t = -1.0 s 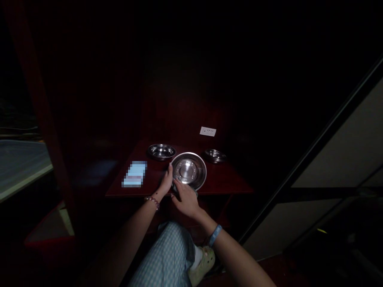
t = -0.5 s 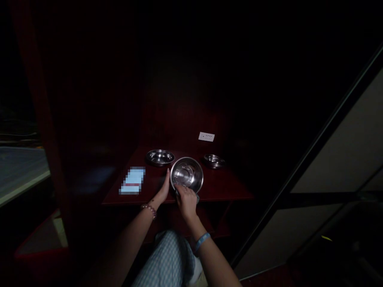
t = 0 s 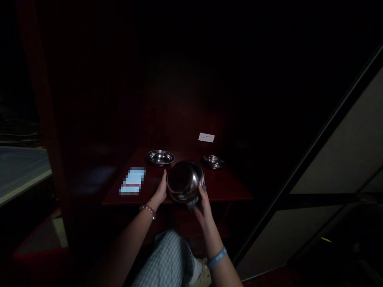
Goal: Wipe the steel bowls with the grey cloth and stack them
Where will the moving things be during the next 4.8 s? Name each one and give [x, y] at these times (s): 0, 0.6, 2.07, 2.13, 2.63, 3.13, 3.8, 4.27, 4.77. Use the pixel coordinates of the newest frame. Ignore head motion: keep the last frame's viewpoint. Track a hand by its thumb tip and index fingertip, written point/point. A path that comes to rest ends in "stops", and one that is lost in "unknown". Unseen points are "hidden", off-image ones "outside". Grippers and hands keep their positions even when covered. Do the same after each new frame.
large steel bowl: [185, 182] [183, 184] [184, 186] stops
grey cloth: [194, 203] [203, 199] [188, 185] [185, 187] [176, 189] hidden hidden [196, 179] [175, 182]
left hand: [166, 167]/[174, 170] [169, 169]/[170, 174] [173, 170]/[174, 177] [173, 170]/[174, 178] [175, 173]/[173, 180] [174, 174]/[175, 181] unknown
right hand: [198, 182]/[193, 178] [203, 190]/[202, 186] [185, 192]/[183, 178] [182, 196]/[178, 183] [178, 196]/[170, 188] [171, 179]/[169, 169] [168, 184]/[164, 173] [190, 169]/[188, 170] [173, 175]/[168, 171]

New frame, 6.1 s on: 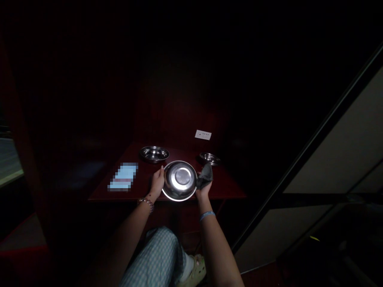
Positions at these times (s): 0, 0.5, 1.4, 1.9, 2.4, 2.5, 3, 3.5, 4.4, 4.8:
right hand: [211, 173]/[202, 173] [198, 169]/[191, 171] stops

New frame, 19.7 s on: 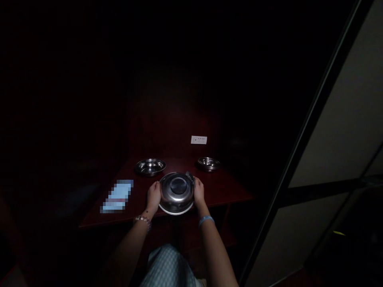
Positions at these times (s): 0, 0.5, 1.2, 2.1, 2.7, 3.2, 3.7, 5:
grey cloth: [190, 179] [192, 178] [185, 181] [183, 183] [181, 191] [179, 190] [172, 183] [180, 193]
right hand: [195, 178]/[190, 178] [195, 177]/[192, 174] [187, 184]/[183, 176] [178, 176]/[177, 175] [172, 202]/[171, 187] [162, 198]/[161, 184] [167, 182]/[164, 177] [175, 200]/[175, 186]

